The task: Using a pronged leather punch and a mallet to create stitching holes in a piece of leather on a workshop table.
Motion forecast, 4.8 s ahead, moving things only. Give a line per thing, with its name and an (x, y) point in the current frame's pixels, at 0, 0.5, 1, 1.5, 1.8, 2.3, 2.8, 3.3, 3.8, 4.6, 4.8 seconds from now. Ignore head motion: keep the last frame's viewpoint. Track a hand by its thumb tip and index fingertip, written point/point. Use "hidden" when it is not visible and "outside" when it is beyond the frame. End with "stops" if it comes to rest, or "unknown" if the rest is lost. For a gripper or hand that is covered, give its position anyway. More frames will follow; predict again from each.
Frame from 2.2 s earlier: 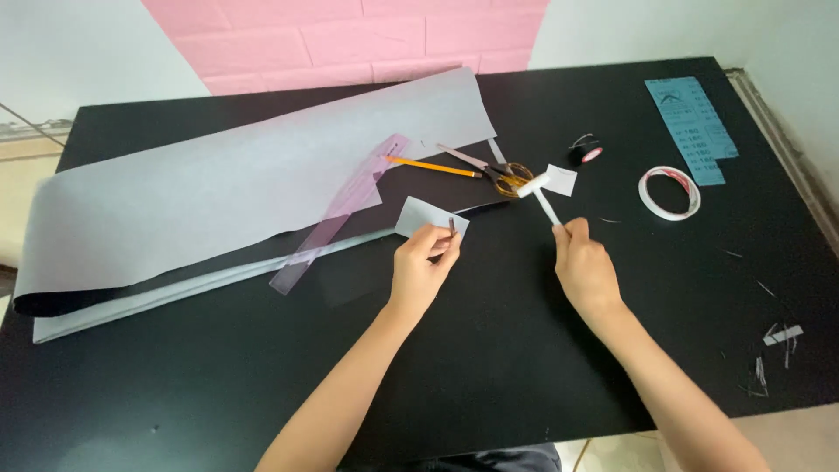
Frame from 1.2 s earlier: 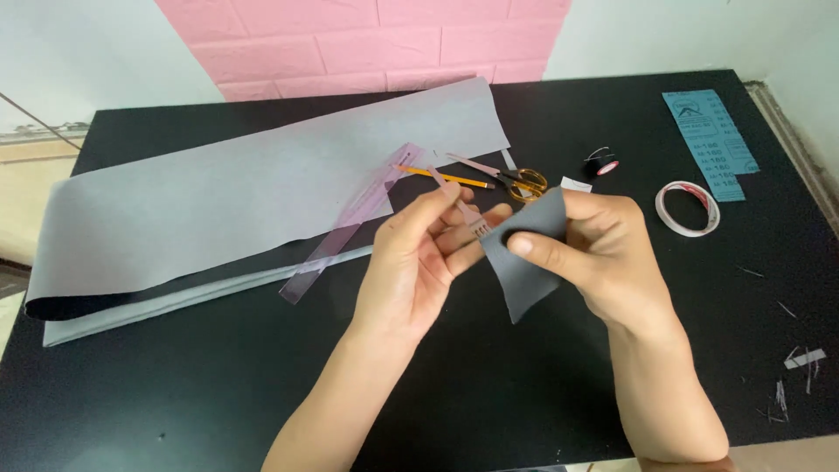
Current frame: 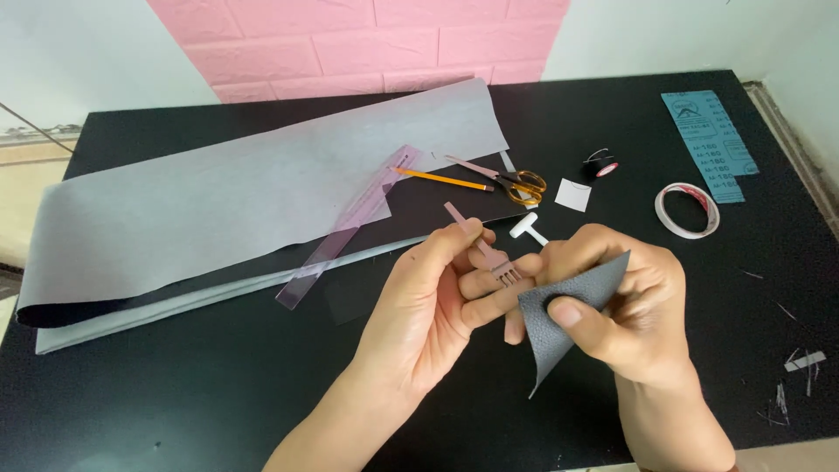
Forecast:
pronged metal leather punch: (482, 245) (487, 254) (491, 257) (493, 258) (493, 259) (493, 257) (489, 254) (493, 255) (497, 255) (483, 254) (479, 251)
small leather piece with gray backing: (564, 312) (561, 314) (560, 323) (564, 322) (567, 325) (564, 322) (561, 311) (547, 316) (546, 319) (533, 305) (532, 303)
left hand: (473, 224)/(494, 238) (479, 231)/(497, 246) (485, 235)/(498, 253) (488, 238)/(497, 251) (488, 240)/(502, 250) (489, 237)/(498, 248) (486, 235)/(488, 252) (494, 236)/(495, 257) (498, 236)/(503, 255) (487, 232)/(473, 263) (481, 233)/(472, 256)
right hand: (551, 305)/(565, 300) (546, 311)/(538, 291) (550, 320)/(543, 303) (542, 317)/(541, 300) (542, 317)/(542, 302) (539, 302)/(543, 300) (533, 302)/(560, 293) (525, 310)/(564, 304) (521, 321)/(558, 296) (515, 311)/(545, 293) (514, 308)/(539, 285)

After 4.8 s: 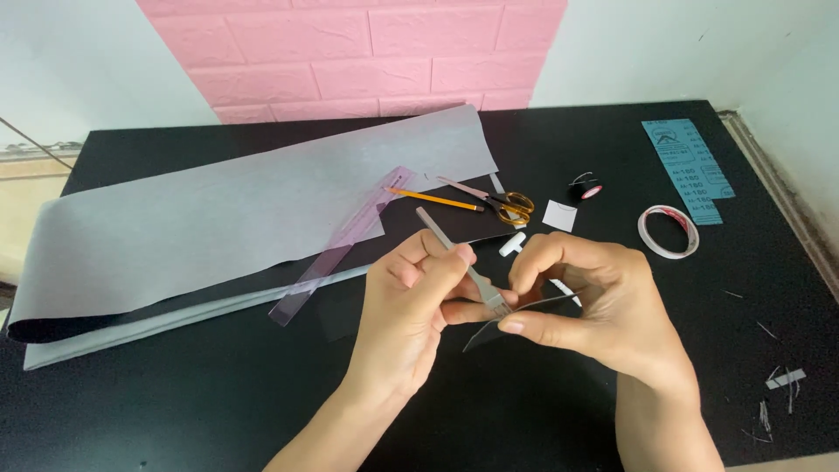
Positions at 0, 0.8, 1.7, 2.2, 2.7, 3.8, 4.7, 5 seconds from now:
small white mallet: (519, 249) (519, 249) (542, 268) (569, 249) (543, 244) (520, 297) (546, 276) (524, 287)
pronged metal leather punch: (468, 267) (481, 259) (470, 283) (473, 277) (466, 279) (479, 289) stops
small leather piece with gray backing: (518, 317) (527, 313) (443, 274) (444, 274) (447, 268) (456, 261) stops
left hand: (470, 251)/(462, 273) (480, 245)/(488, 255) (480, 289)/(468, 294) (482, 286)/(473, 293) (478, 288)/(467, 293) (491, 296)/(479, 297) stops
right hand: (501, 323)/(525, 301) (505, 320)/(514, 269) (564, 288)/(570, 276) (602, 272)/(596, 269) (554, 293)/(543, 274) (549, 326)/(543, 313) (529, 304)/(530, 292) (543, 301)/(543, 304)

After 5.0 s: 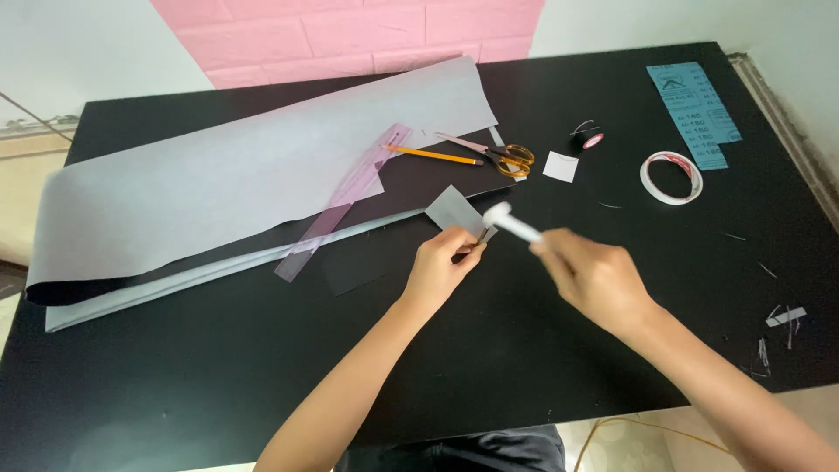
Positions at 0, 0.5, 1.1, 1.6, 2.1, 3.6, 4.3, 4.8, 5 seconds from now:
small white mallet: (520, 229) (519, 230) (531, 220) (520, 228) (521, 225) (555, 198) (537, 199) stops
pronged metal leather punch: (484, 237) (483, 238) (481, 237) (480, 236) (481, 234) (461, 220) (464, 203) (486, 213) (493, 219)
small leather piece with gray backing: (458, 215) (457, 214) (459, 214) (460, 215) (462, 215) (464, 216) (492, 222) (541, 253) (546, 264)
left hand: (485, 244)/(475, 246) (486, 244)/(476, 246) (486, 243)/(476, 245) (489, 243)/(478, 244) (487, 245)/(477, 242) (477, 234)/(467, 231) (463, 197)/(471, 202) (482, 205)/(491, 211) (485, 214)/(497, 220)
right hand: (541, 245)/(541, 248) (534, 245)/(534, 253) (546, 240)/(546, 245) (538, 244)/(539, 256) (542, 245)/(548, 257) (567, 217)/(573, 228) (502, 221)/(489, 179) (508, 253)/(508, 242) (522, 257)/(513, 254)

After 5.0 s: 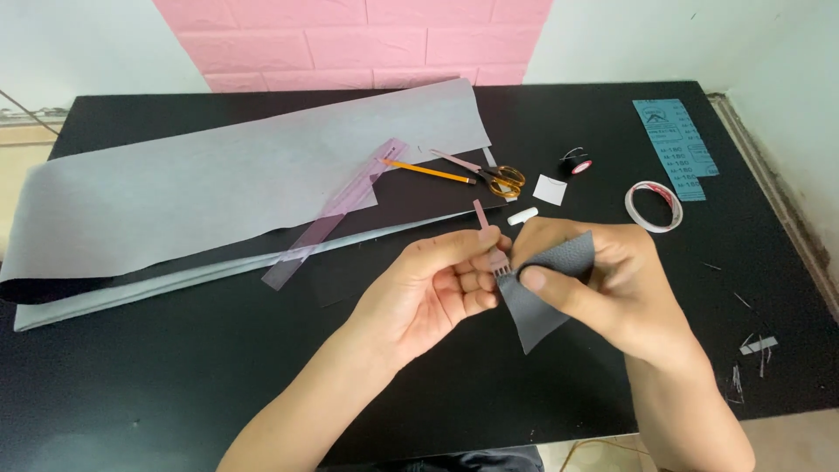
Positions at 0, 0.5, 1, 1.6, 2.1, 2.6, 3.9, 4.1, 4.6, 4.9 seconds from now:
pronged metal leather punch: (492, 240) (501, 259) (475, 235) (430, 209) (474, 249) (429, 211) (598, 235) (618, 226) (616, 218) (612, 219)
small leather piece with gray backing: (541, 287) (557, 305) (548, 298) (510, 290) (532, 247) (481, 206) (473, 215) (502, 243) (576, 279) (580, 288)
left hand: (484, 235)/(495, 241) (502, 254)/(518, 262) (482, 234)/(486, 248) (428, 206)/(444, 214) (488, 266)/(495, 265) (451, 223)/(453, 221) (483, 248)/(490, 265) (499, 225)/(501, 210) (557, 260)/(566, 256) (555, 265)/(565, 264)
right hand: (520, 279)/(511, 276) (526, 291)/(543, 313) (524, 281)/(534, 301) (526, 270)/(524, 263) (526, 240)/(534, 202) (558, 209)/(553, 218) (616, 221)/(585, 227) (635, 209)/(611, 221) (645, 188)/(618, 199) (646, 190)/(614, 205)

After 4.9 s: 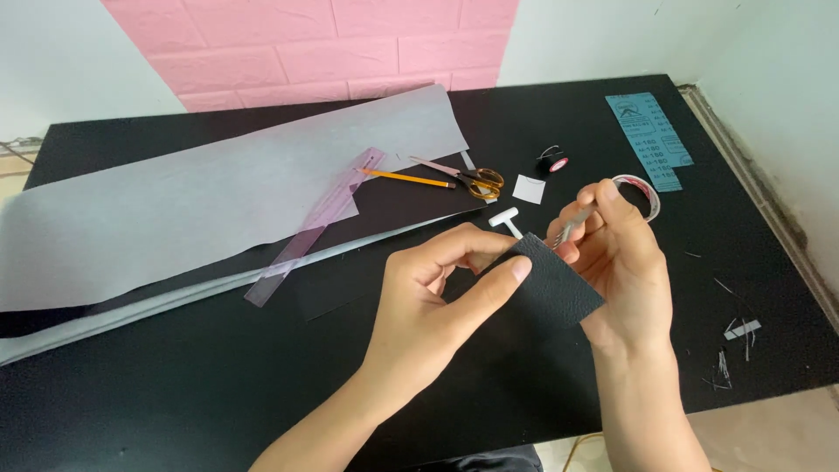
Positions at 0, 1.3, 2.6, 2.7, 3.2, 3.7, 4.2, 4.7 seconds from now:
pronged metal leather punch: (579, 216) (511, 260) (517, 256) (533, 248) (564, 296) (600, 293) (580, 301) (570, 281)
small leather piece with gray backing: (547, 287) (455, 279) (449, 293) (446, 265) (480, 274) (459, 280) (443, 275) (471, 284)
left hand: (521, 266)/(532, 264) (460, 285)/(451, 267) (464, 274)/(455, 269) (456, 246)/(449, 243) (488, 251)/(508, 225) (500, 319)/(496, 327) (488, 340)/(490, 339) (459, 334)/(491, 308)
right hand: (608, 185)/(580, 202) (512, 248)/(495, 261) (514, 246)/(500, 272) (531, 241)/(513, 239) (548, 284)/(552, 271) (565, 301)/(532, 293) (521, 321)/(524, 329) (539, 311)/(527, 315)

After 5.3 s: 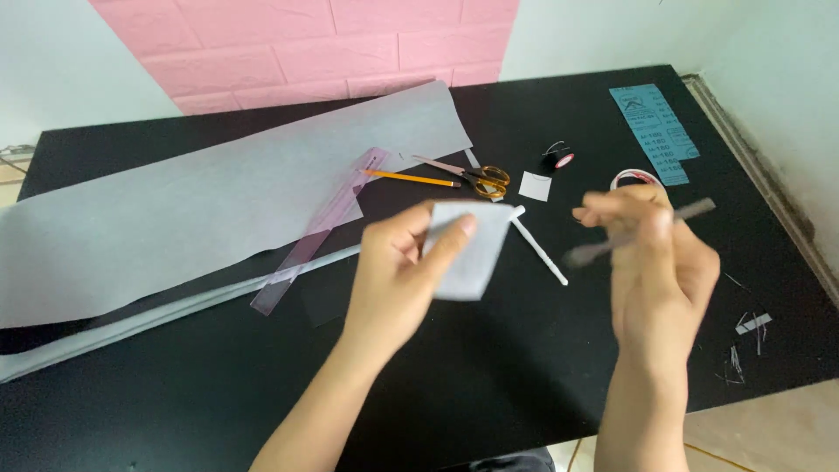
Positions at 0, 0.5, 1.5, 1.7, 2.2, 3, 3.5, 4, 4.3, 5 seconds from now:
pronged metal leather punch: (637, 233) (616, 249) (585, 228) (594, 238) (598, 253) (610, 253) (616, 260) (616, 259) (612, 257) (629, 179)
small leather piece with gray backing: (467, 250) (465, 251) (500, 278) (508, 305) (522, 329) (527, 314) (527, 315) (529, 317) (529, 320) (489, 232)
left hand: (467, 225)/(481, 214) (484, 218)/(478, 217) (492, 256)/(493, 263) (503, 273)/(502, 280) (513, 296)/(518, 248) (522, 300)/(513, 254) (525, 304)/(519, 264) (530, 307)/(519, 268) (528, 306)/(520, 265) (488, 239)/(475, 238)
right hand: (652, 209)/(589, 202) (616, 237)/(588, 251) (521, 254)/(534, 259) (540, 266)/(548, 277) (555, 283)/(558, 297) (564, 288)/(550, 283) (571, 292)/(550, 288) (571, 292)/(550, 288) (567, 289)/(547, 286) (619, 176)/(561, 201)

